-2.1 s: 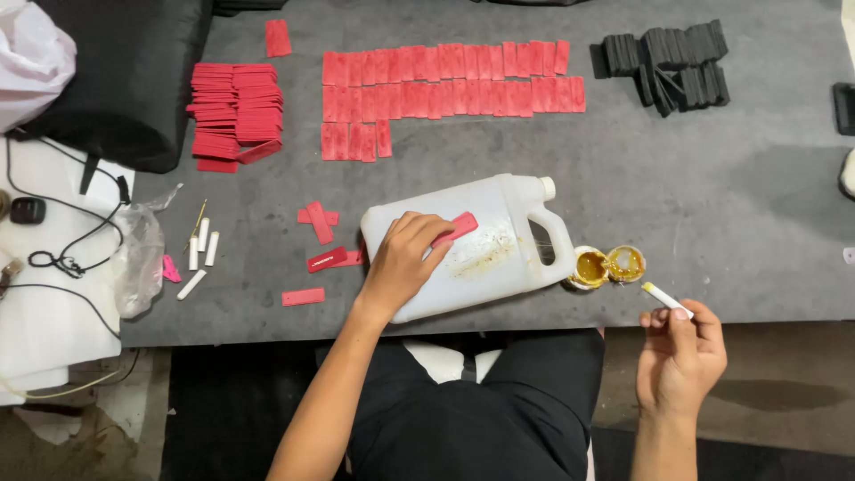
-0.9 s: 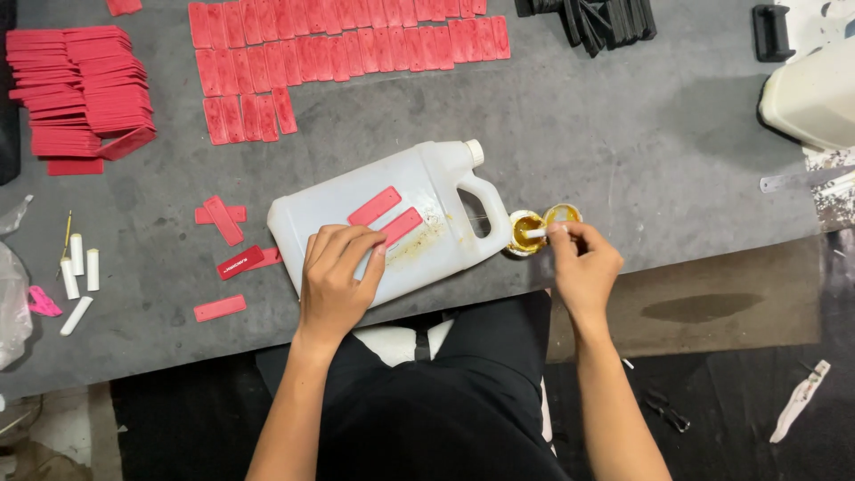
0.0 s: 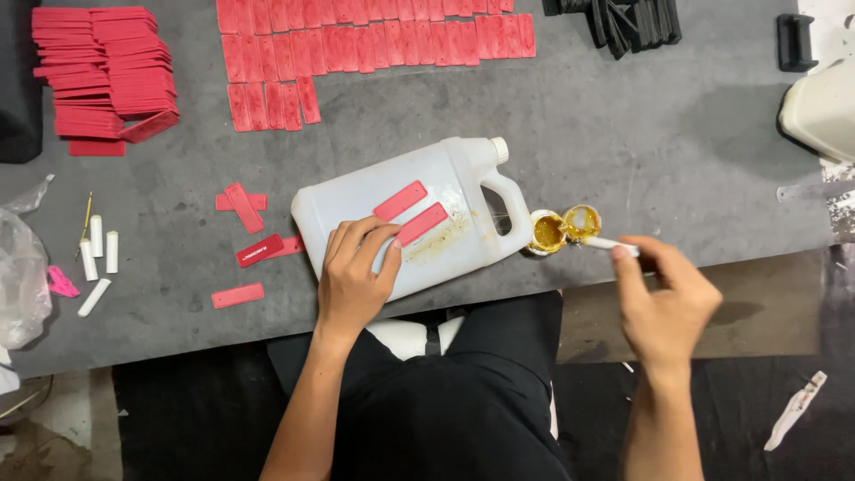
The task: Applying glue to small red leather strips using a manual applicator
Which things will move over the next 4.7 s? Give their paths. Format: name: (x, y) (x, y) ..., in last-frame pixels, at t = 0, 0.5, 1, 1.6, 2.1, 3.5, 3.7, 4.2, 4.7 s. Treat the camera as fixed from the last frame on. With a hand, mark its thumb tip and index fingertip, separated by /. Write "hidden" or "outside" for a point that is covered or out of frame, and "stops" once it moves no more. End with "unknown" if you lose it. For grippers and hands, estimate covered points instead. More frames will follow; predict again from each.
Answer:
white glue applicator stick: (608, 244) (560, 233) (434, 219) (408, 224) (407, 223) (400, 229) (414, 237) (409, 235) (421, 217)
left hand: (394, 238)/(398, 231) (394, 247)/(396, 230) (387, 250)/(390, 250) (361, 238)/(372, 244) stops
right hand: (619, 248)/(622, 240) (579, 231)/(579, 225) (434, 218)/(431, 211) (407, 222)/(405, 219) (412, 220)/(408, 219) (405, 227)/(400, 227) (419, 234)/(414, 233) (414, 234)/(408, 233) (423, 214)/(420, 212)

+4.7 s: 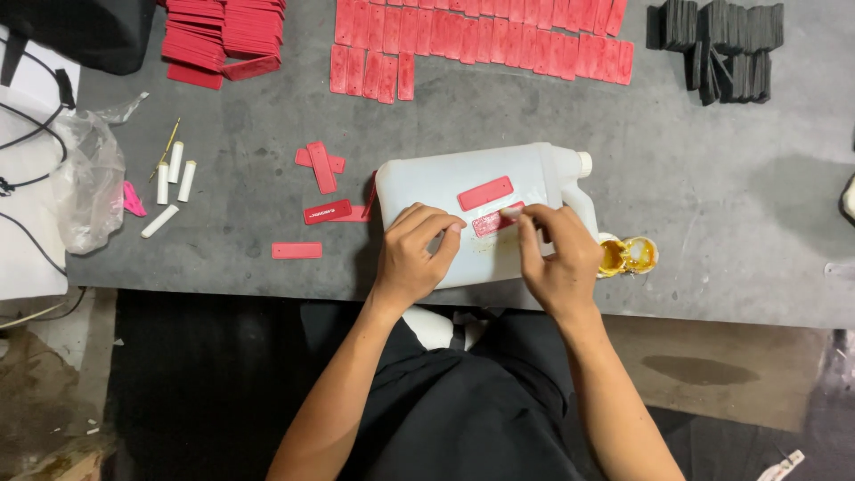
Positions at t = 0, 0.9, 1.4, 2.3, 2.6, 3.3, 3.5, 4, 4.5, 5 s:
white glue applicator stick: (518, 215) (534, 213) (536, 212) (533, 218) (526, 224) (505, 227) (514, 218) (539, 208) (495, 253) (573, 275)
left hand: (456, 220)/(463, 229) (457, 220)/(462, 227) (457, 220)/(462, 227) (459, 217)/(467, 223) (459, 219)/(468, 222) (458, 217)/(469, 221) (460, 218)/(469, 223) (460, 217)/(469, 222) (468, 224)/(473, 215) (484, 253)/(480, 240)
right hand: (521, 213)/(519, 210) (536, 209)/(535, 210) (544, 214)/(538, 213) (542, 230)/(534, 226) (528, 237)/(520, 237) (510, 236)/(507, 232) (516, 225)/(513, 222) (544, 217)/(538, 214) (502, 264)/(498, 262) (588, 283)/(586, 280)

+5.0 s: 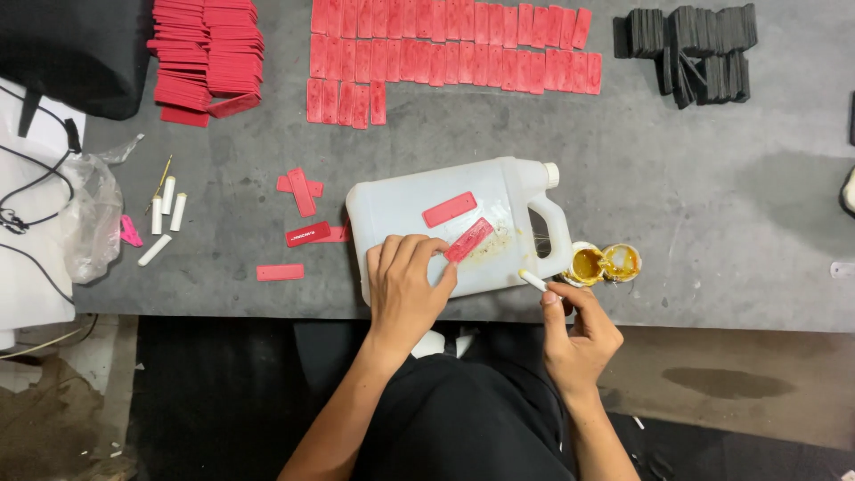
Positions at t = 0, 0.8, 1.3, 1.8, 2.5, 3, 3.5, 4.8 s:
white glue applicator stick: (536, 282) (537, 275) (534, 206) (458, 89) (422, 75) (419, 67) (411, 61) (416, 84)
small red leather strip: (469, 240) (470, 243) (404, 152) (403, 122) (404, 122) (400, 113) (395, 109) (390, 101)
left hand: (450, 264)/(444, 251) (457, 266)/(463, 241) (393, 167)/(382, 139) (395, 144)/(394, 115) (385, 137)/(387, 120) (387, 133)/(384, 122) (390, 124)/(386, 120) (387, 116)/(383, 119)
right hand: (550, 289)/(549, 286) (553, 282)/(554, 277) (553, 211)/(554, 204) (477, 84)/(472, 80) (436, 71)/(432, 73) (433, 64)/(429, 66) (425, 59)/(423, 62) (432, 79)/(426, 84)

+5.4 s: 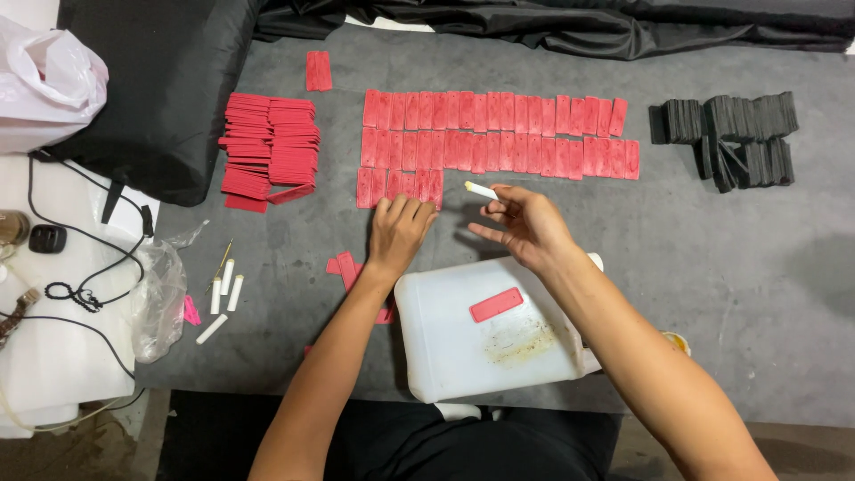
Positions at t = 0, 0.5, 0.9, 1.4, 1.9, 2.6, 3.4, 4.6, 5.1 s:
white glue applicator stick: (484, 191) (583, 268) (698, 369) (659, 371) (653, 361) (762, 420) (721, 399) (543, 354) (518, 366)
small red leather strip: (496, 305) (496, 305) (519, 329) (525, 338) stops
left hand: (435, 210)/(429, 210) (476, 308)/(469, 290) (516, 351)/(514, 349) (519, 376)/(519, 364) (504, 359)/(507, 355) (503, 362)/(508, 361) (498, 363)/(504, 357) (477, 353)/(486, 355) (475, 350)/(482, 353)
right hand: (502, 189)/(492, 189) (606, 275)/(596, 265) (715, 383)/(712, 375) (662, 375)/(670, 367) (674, 358)/(673, 371) (783, 438)/(782, 423) (747, 414)/(744, 405) (551, 358)/(549, 356) (524, 369)/(521, 367)

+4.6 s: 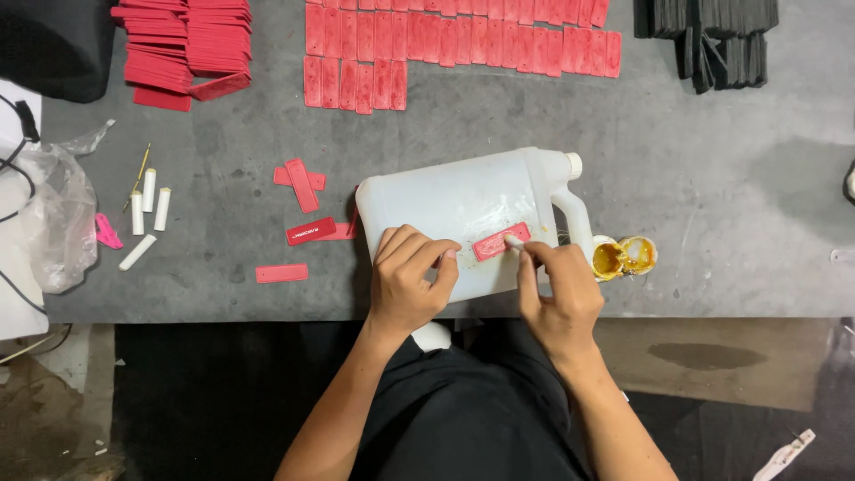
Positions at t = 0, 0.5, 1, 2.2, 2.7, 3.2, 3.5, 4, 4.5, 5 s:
white glue applicator stick: (518, 244) (491, 258) (486, 256) (495, 266) (629, 267) (616, 265) (636, 280) (753, 310) (543, 238) (536, 237)
left hand: (447, 248)/(457, 250) (445, 245)/(453, 248) (444, 245)/(452, 248) (446, 244)/(454, 247) (447, 246)/(457, 248) (452, 243)/(462, 247) (452, 244)/(462, 248) (449, 245)/(460, 250) (469, 255)/(477, 249) (461, 248)/(470, 245)
right hand: (527, 249)/(524, 246) (498, 261)/(495, 259) (494, 258)/(490, 260) (504, 273)/(497, 271) (649, 278)/(646, 275) (620, 262)/(624, 260) (650, 280)/(649, 279) (791, 326)/(791, 321) (549, 239)/(546, 234) (544, 242)/(538, 240)

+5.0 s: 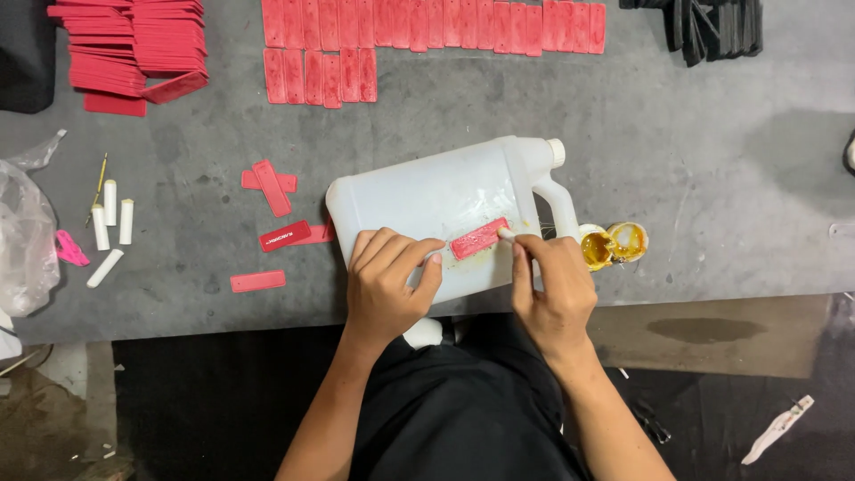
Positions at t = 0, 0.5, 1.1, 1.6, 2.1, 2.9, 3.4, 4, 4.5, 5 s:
white glue applicator stick: (512, 237) (507, 244) (508, 227) (486, 241) (482, 240) (518, 242) (502, 254) (467, 281) (558, 286) (528, 249)
left hand: (434, 251)/(444, 247) (433, 251)/(442, 246) (432, 251)/(441, 246) (432, 251)/(441, 247) (433, 251)/(442, 246) (434, 252)/(441, 249) (433, 251)/(442, 250) (435, 254)/(443, 249) (458, 267)/(450, 254) (463, 265)/(455, 252)
right hand: (520, 242)/(515, 239) (515, 247)/(512, 244) (518, 226)/(512, 225) (494, 242)/(489, 243) (491, 238)/(485, 240) (529, 242)/(521, 242) (511, 256)/(504, 255) (471, 287)/(466, 286) (579, 290)/(574, 287) (536, 253)/(530, 251)

